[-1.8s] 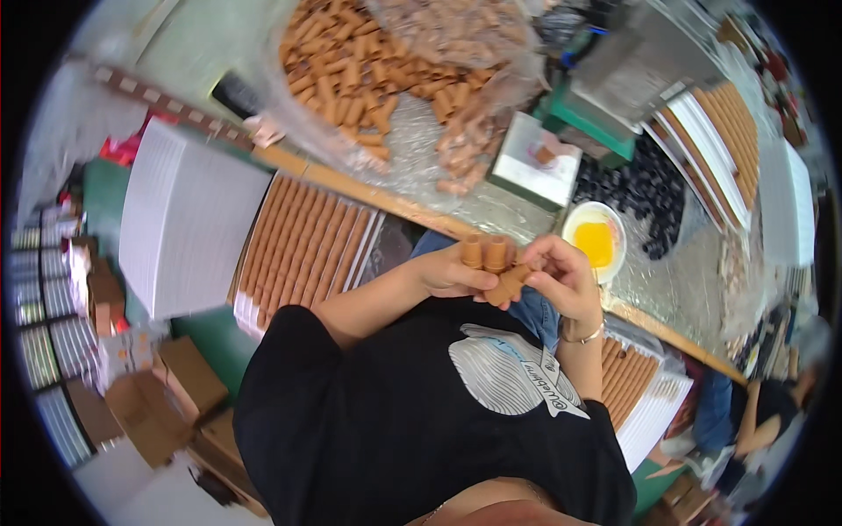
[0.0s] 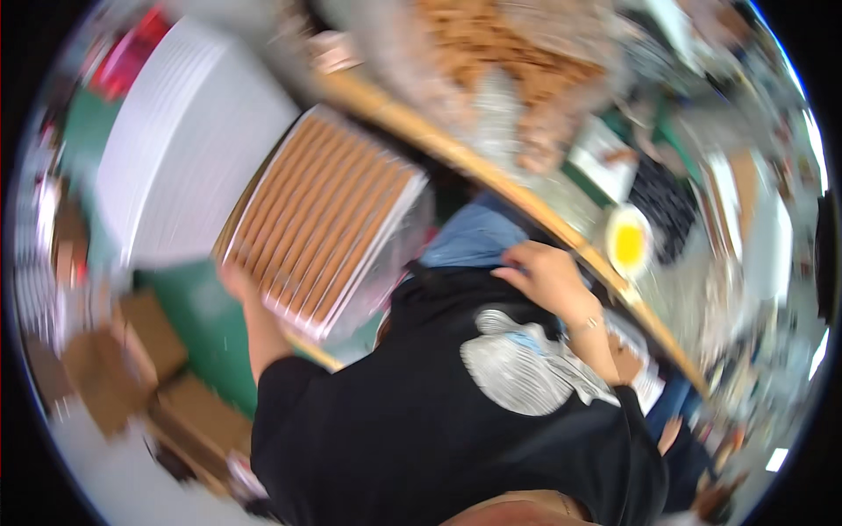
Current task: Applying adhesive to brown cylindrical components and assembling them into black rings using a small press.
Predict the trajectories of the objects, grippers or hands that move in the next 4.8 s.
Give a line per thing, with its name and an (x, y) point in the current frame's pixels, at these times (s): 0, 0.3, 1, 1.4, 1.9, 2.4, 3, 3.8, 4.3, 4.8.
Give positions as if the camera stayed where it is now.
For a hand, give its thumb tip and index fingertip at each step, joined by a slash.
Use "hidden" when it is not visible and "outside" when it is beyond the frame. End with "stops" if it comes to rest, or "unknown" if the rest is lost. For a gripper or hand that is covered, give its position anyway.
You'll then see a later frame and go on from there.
stack of white trays filled with brown tubes: (730, 204) (730, 204) (730, 204) (712, 149) (715, 149) (709, 135) (698, 125) (704, 135) (716, 139) (722, 176)
left hand: (231, 260)/(230, 252) (208, 246)/(203, 247) (676, 167)/(658, 161) (696, 157)/(661, 158) (694, 126)/(667, 122) (683, 105)/(661, 103) (674, 92)/(655, 94) (688, 122)/(668, 109) (688, 128)/(662, 105) (694, 153)/(677, 126)
right hand: (500, 277)/(512, 266) (543, 278)/(546, 269) (748, 395)/(760, 353) (720, 258)/(712, 236) (732, 237)/(722, 212) (720, 236)/(709, 224) (714, 180)/(708, 173) (737, 195)/(722, 186) (754, 190)/(741, 173) (747, 247)/(737, 232)

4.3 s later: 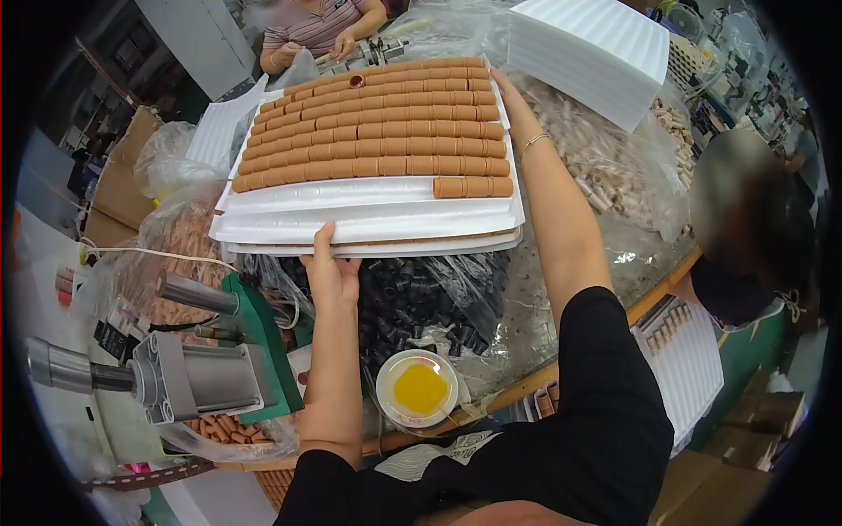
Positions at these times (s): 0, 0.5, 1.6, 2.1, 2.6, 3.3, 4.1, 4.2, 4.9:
stack of white trays filled with brown tubes: (372, 151) (414, 178) (487, 234) (465, 296) stops
brown tube: hidden hidden hidden hidden hidden hidden (367, 420) (370, 416) (337, 412)
black plastic ring: hidden hidden hidden hidden hidden (427, 377) (368, 418) (370, 420) (355, 394)
left hand: (331, 224)/(315, 225) (360, 233)/(341, 217) (387, 235)/(358, 221) (306, 412)/(301, 401) (280, 402)/(268, 386) (252, 422)/(241, 410) (378, 419)/(369, 403) (380, 418)/(370, 403) (349, 411)/(341, 394)
right hand: (493, 67)/(469, 76) (571, 123)/(546, 125) (628, 255)/(611, 250) (477, 362)/(463, 341) (479, 364)/(482, 359) (437, 382)/(436, 379) (380, 430)/(381, 422) (392, 423)/(391, 415) (489, 326)/(500, 307)

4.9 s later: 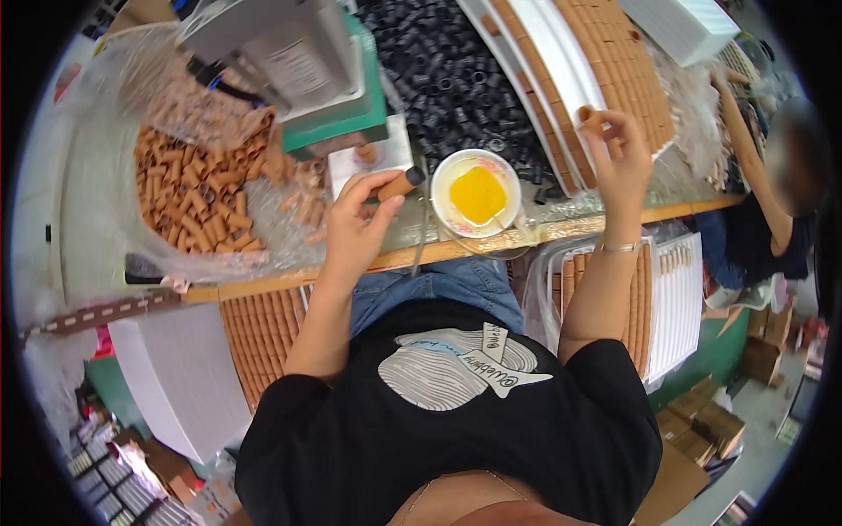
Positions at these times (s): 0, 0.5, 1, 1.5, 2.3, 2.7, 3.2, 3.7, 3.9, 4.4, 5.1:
brown tube: (366, 153) (366, 153) (366, 153) (327, 196) (423, 243) (246, 224) (278, 208) (276, 225) (299, 229) (344, 238) (384, 218)
brown tube: (393, 188) (383, 211) (415, 176) (368, 150) stops
brown tube: hidden hidden hidden hidden hidden hidden hidden (294, 200) (321, 205) (368, 221) (401, 197)
black plastic ring: (414, 176) (401, 207) hidden hidden hidden hidden hidden hidden hidden hidden hidden
black plastic ring: hidden hidden hidden hidden hidden hidden hidden (466, 197) (466, 197) (468, 183) (436, 204)
short brown sleeve: (588, 117) (411, 206) (419, 184) (371, 154) hidden hidden hidden hidden hidden hidden hidden
left hand: (400, 198)/(397, 174) (378, 218)/(383, 196) (384, 189)/(366, 162) (349, 202)/(334, 181) (438, 252)/(430, 232) (275, 216)/(267, 205) (282, 214)/(278, 197) (301, 213)/(291, 196) (328, 219)/(318, 198) (374, 236)/(368, 212) (395, 198)/(402, 180)
right hand: (581, 133)/(598, 117) (423, 205)/(409, 184) (417, 188)/(416, 169) (373, 166)/(378, 137) (427, 227)/(447, 222) (546, 207)/(550, 199) (534, 196)/(539, 194) (552, 199)/(557, 197) (498, 216)/(503, 211) (472, 193)/(474, 190) (445, 205)/(446, 205)

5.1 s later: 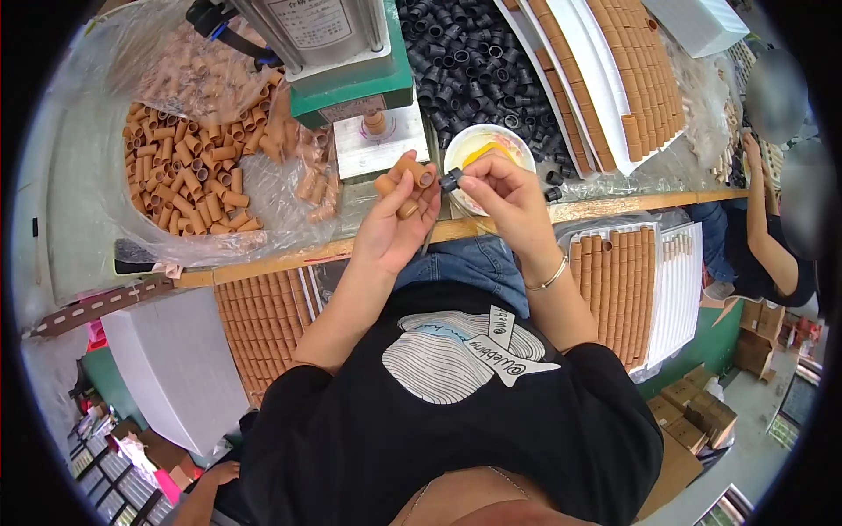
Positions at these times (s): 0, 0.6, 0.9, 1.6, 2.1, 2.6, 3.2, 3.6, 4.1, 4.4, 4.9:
brown tube: (393, 195) (393, 190) (371, 190) (353, 176) (308, 180) (416, 251) (304, 199) (287, 207) (268, 217) (370, 216) (400, 213)
brown tube: (374, 122) (374, 122) (374, 122) (374, 122) (323, 160) (442, 267) (303, 182) (266, 168) (274, 202) (380, 198) (414, 195)
brown tube: (414, 172) (417, 166) (397, 170) (399, 157) (375, 125) stops
brown tube: hidden hidden hidden hidden hidden hidden hidden (269, 153) (298, 191) (414, 193) (442, 192)
black plastic ring: (450, 180) (419, 171) (414, 174) hidden hidden hidden hidden hidden hidden hidden hidden
black plastic ring: hidden hidden hidden hidden hidden hidden hidden (535, 135) (509, 160) (493, 176) (442, 183)
short brown sleeve: (630, 126) (638, 128) (638, 115) (410, 166) hidden hidden hidden hidden hidden hidden hidden
left hand: (406, 174)/(411, 155) (400, 174)/(412, 160) (393, 177)/(387, 156) (383, 164)/(362, 138) (339, 170)/(330, 155) (433, 285)/(449, 260) (331, 176)/(311, 165) (261, 162)/(265, 143) (300, 203)/(275, 188) (416, 209)/(391, 185) (437, 205)/(420, 182)
right hand: (461, 182)/(462, 182) (625, 128)/(646, 131) (614, 118)/(633, 119) (410, 183)/(415, 147) (380, 144)/(395, 115) (443, 264)/(456, 252) (513, 143)/(518, 146) (522, 132)/(531, 135) (519, 169)/(522, 165) (504, 188)/(502, 180) (477, 188)/(488, 172)

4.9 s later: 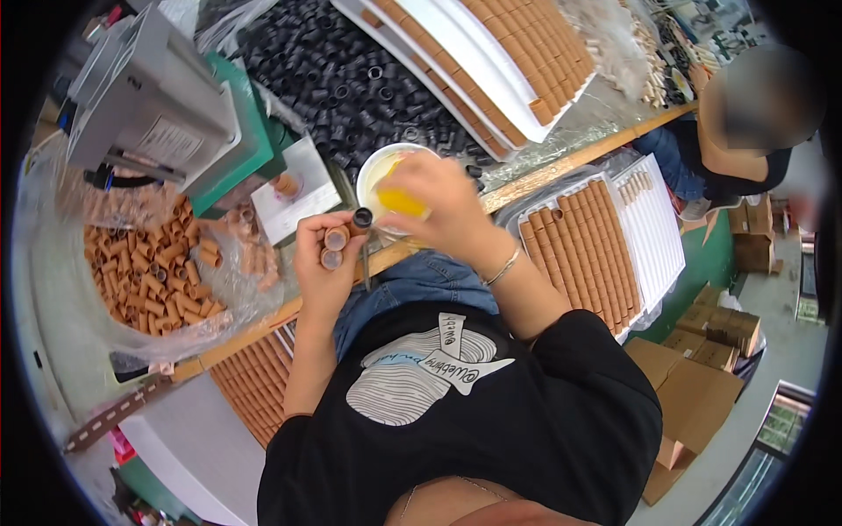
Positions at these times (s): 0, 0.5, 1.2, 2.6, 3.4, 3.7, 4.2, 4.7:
brown tube: (331, 258) (317, 253) (318, 264) (326, 338) (294, 389) (192, 463) (179, 469) (180, 475)
brown tube: (337, 238) (322, 233) (332, 245) (337, 326) (290, 381) (189, 459) (177, 465) (177, 465)
brown tube: (284, 184) (284, 184) (284, 184) (349, 340) (285, 381) (188, 453) stops
brown tube: (358, 227) (343, 224) (314, 243) (283, 187) stops
left hand: (364, 238)/(340, 223) (349, 236)/(326, 220) (334, 254)/(323, 235) (352, 344)/(346, 312) (303, 381)/(284, 369) (195, 457)/(188, 455) (187, 466)/(187, 470) (184, 460)/(184, 458)
right hand: (389, 212)/(394, 194) (534, 115)/(552, 110) (359, 250)/(337, 226) (344, 317)/(343, 308) (324, 335)/(351, 333) (331, 343)/(339, 331) (329, 346)/(335, 334) (328, 341)/(327, 330)

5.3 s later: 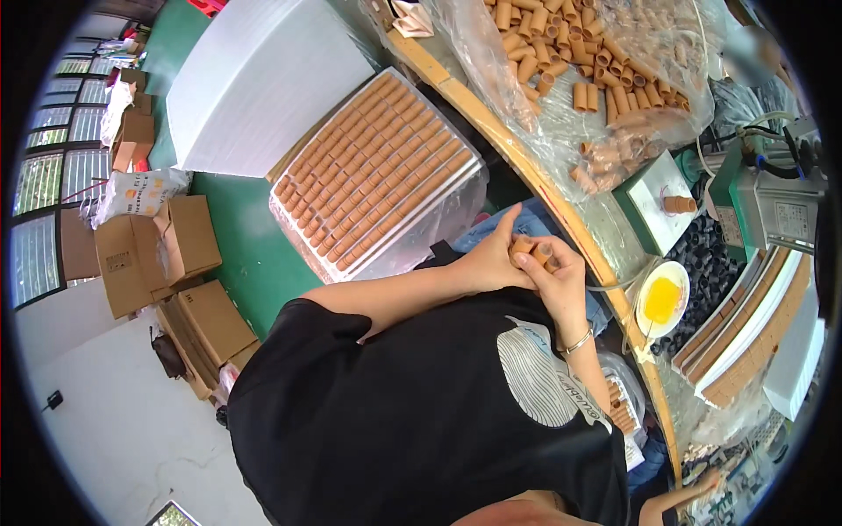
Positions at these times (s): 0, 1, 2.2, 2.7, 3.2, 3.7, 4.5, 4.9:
empty white grooved tray: (210, 72) (230, 48) (248, 78) (379, 175) (383, 175) stops
brown tube: (542, 256) (538, 244) (561, 259) (578, 282) (574, 276) (554, 285) (443, 160) (446, 148)
brown tube: (529, 249) (526, 241) (549, 254) (565, 273) (562, 268) (542, 283) (454, 165) (454, 153)
brown tube: (518, 250) (514, 248) (534, 261) (546, 267) (542, 263) (538, 274) (463, 174) (458, 165)
left hand: (537, 283)/(518, 209) (244, 72)/(239, 67) (278, 143)/(276, 122) (409, 224)/(412, 206) (416, 226)/(416, 204) (558, 275)/(572, 248) (462, 186)/(448, 175) (460, 166)/(444, 163)
right hand: (519, 259)/(525, 243) (522, 248)/(527, 233) (544, 265)/(546, 244) (551, 274)/(554, 255) (549, 268)/(549, 249) (563, 262)/(559, 248) (587, 259)/(571, 258) (602, 276)/(588, 276)

